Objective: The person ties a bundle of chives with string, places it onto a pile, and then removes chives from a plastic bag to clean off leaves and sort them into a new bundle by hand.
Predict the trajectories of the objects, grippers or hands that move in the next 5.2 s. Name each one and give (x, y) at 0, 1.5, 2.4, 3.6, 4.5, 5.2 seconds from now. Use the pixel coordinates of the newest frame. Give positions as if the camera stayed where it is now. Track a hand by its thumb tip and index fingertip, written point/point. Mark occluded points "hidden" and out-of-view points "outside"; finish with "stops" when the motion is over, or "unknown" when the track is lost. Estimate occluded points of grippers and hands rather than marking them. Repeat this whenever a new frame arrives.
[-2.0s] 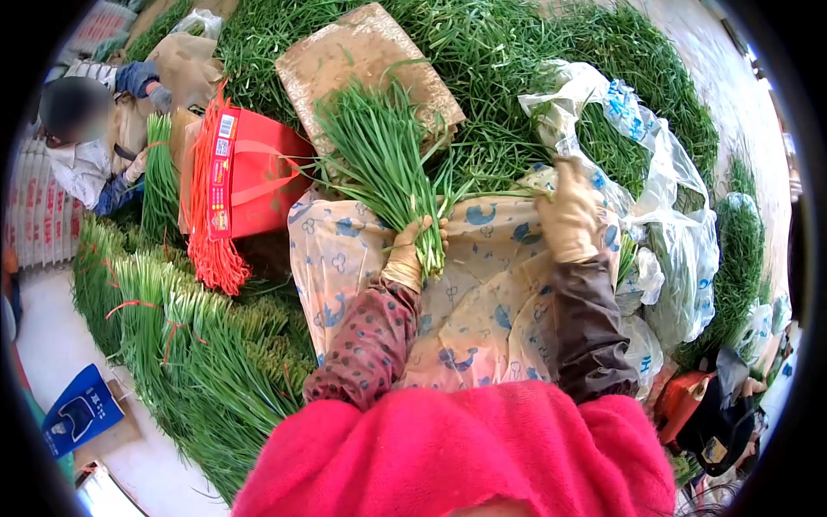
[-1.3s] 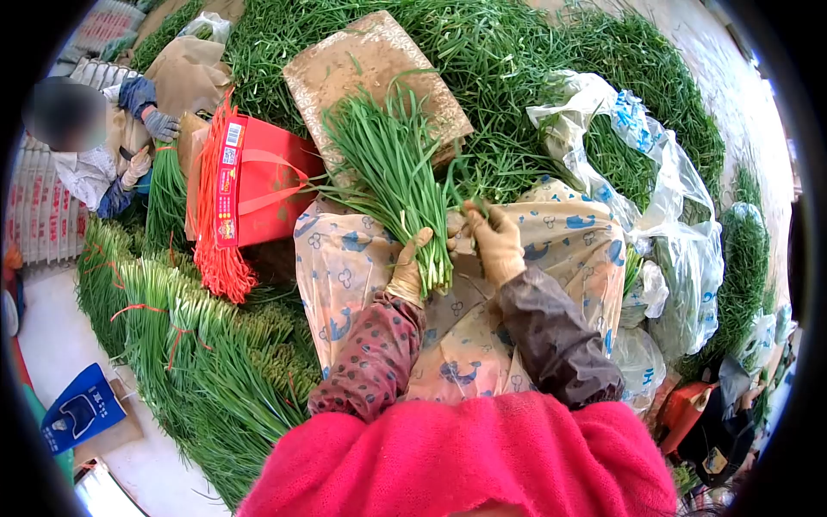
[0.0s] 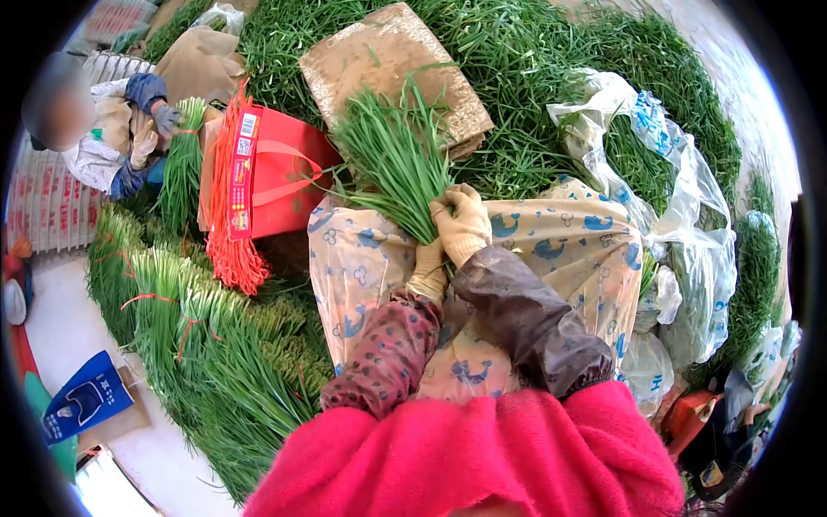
first bunch of green chives: (403, 174) (417, 172) (413, 174) (416, 167) (424, 166) (415, 163)
left hand: (447, 225)/(448, 213) (452, 231)/(461, 225) (453, 225)/(458, 218) (431, 221)/(446, 214) (429, 223)/(455, 215) (445, 217)/(458, 218)
right hand: (435, 204)/(449, 194) (433, 323)/(422, 324) (459, 195)/(465, 170) (420, 235)/(421, 217) (449, 218)/(445, 204) (420, 340)/(418, 334)

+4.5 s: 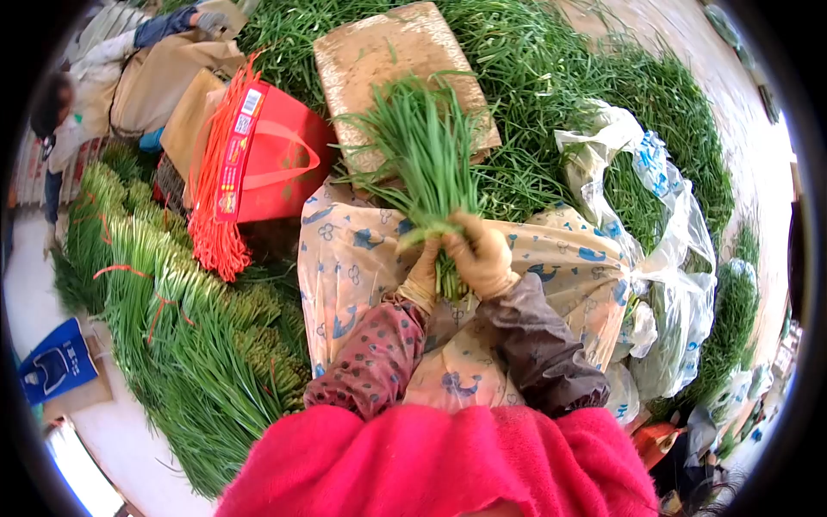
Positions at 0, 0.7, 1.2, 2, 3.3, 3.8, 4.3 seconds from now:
first bunch of green chives: (430, 174) (421, 170) (423, 172) (407, 187) (452, 155) (402, 245) (377, 300)
left hand: (425, 233)/(452, 228) (443, 230)/(455, 232) (450, 237)/(461, 236) (431, 228)/(446, 225) (412, 272)/(425, 225) (317, 221)/(359, 196) (322, 273)/(350, 248)
right hand: (450, 233)/(448, 218) (409, 355)/(407, 348) (481, 201)/(505, 175) (541, 247)/(525, 250) (484, 179)/(462, 165) (567, 220)/(612, 147) (371, 347)/(371, 253)

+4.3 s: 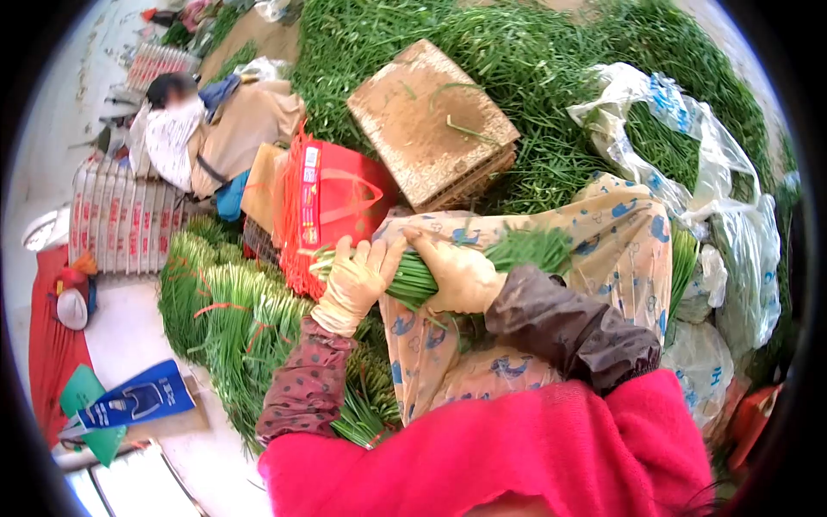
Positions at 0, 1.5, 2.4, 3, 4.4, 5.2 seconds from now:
first bunch of green chives: (426, 271) (445, 74) (430, 151) (410, 233) (437, 314) (428, 306)
left hand: (382, 259)/(397, 234) (417, 112)/(439, 80) (450, 150)/(456, 134) (426, 273)/(441, 239) (438, 356)/(450, 327) (432, 346)/(444, 319)
right hand: (428, 312)/(414, 236) (442, 78)/(418, 73) (478, 197)/(456, 122) (470, 221)/(467, 151) (471, 254)/(458, 240) (499, 243)/(483, 226)

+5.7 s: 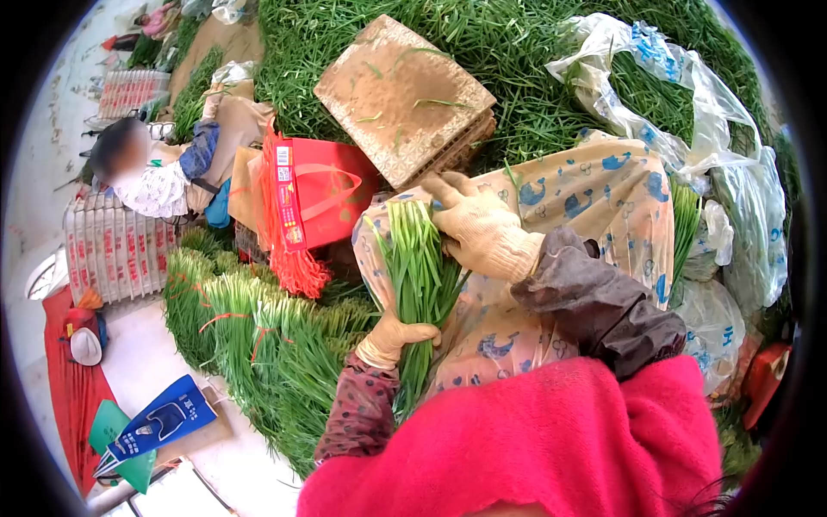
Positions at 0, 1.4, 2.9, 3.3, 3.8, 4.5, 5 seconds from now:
first bunch of green chives: (419, 291) (486, 277) (502, 261) (501, 234) (379, 124) (485, 131) (447, 163)
left hand: (437, 330)/(436, 295) (498, 321)/(460, 252) (433, 292)/(492, 217) (474, 226)/(462, 177) (327, 143)/(285, 126) (262, 211)/(244, 213) (255, 224)/(252, 224)
right hand: (452, 240)/(435, 215) (479, 270)/(443, 217) (424, 236)/(396, 215) (425, 77)/(409, 64) (502, 183)/(460, 71) (452, 165)/(439, 144) (427, 173)/(423, 145)

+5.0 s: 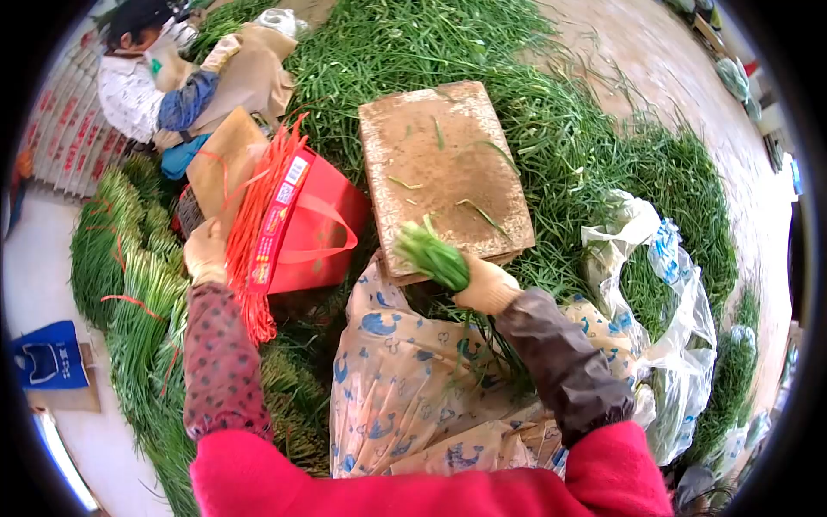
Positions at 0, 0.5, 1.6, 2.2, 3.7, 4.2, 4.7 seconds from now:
first bunch of green chives: (459, 278) (614, 198) (500, 194) stops
second bunch of green chives: hidden hidden hidden hidden (647, 258) (645, 272) (624, 289)
piece of red string: hidden (305, 131) (425, 142) stops
left hand: (217, 222)/(213, 219) (337, 194)/(359, 171) (431, 261)/(444, 251) (534, 268)/(556, 264) (567, 308)/(579, 304) (652, 285)/(649, 299) (628, 275)/(630, 286)
right hand: (457, 299)/(461, 261) (602, 186)/(619, 163) (448, 186)/(440, 169) (646, 282)/(644, 276) (667, 282)/(666, 280) (647, 301)/(652, 294) (673, 322)/(677, 324)

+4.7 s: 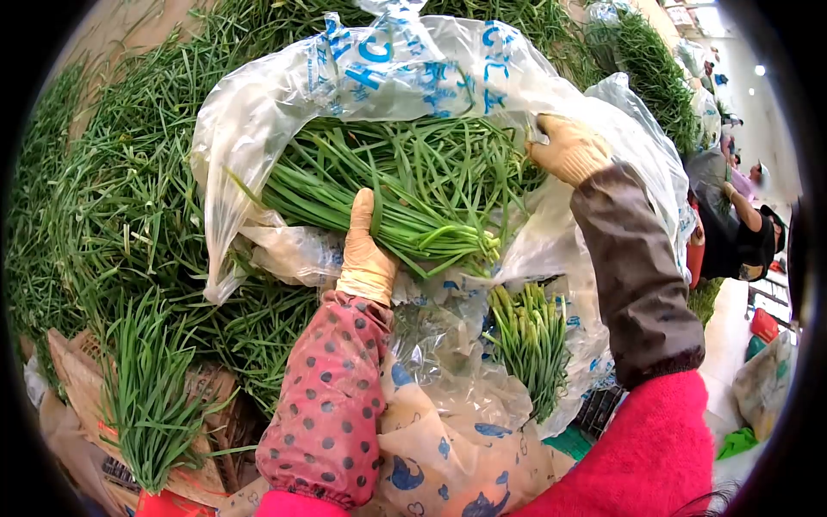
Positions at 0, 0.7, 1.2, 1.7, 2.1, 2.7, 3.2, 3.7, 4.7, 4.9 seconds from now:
second bunch of green chives: (375, 213) (363, 254) (349, 291) outside hidden hidden hidden hidden outside outside
clear plastic bag with blue print: (433, 155) (439, 154) (413, 178) (462, 157) (427, 173) stops
left hand: (353, 192)/(382, 186) (358, 278)/(398, 249) (342, 277)/(373, 267) outside/(486, 503) unknown
right hand: (525, 138)/(535, 124) (407, 348)/(429, 263) (513, 170)/(518, 174) (624, 279)/(598, 256) unknown

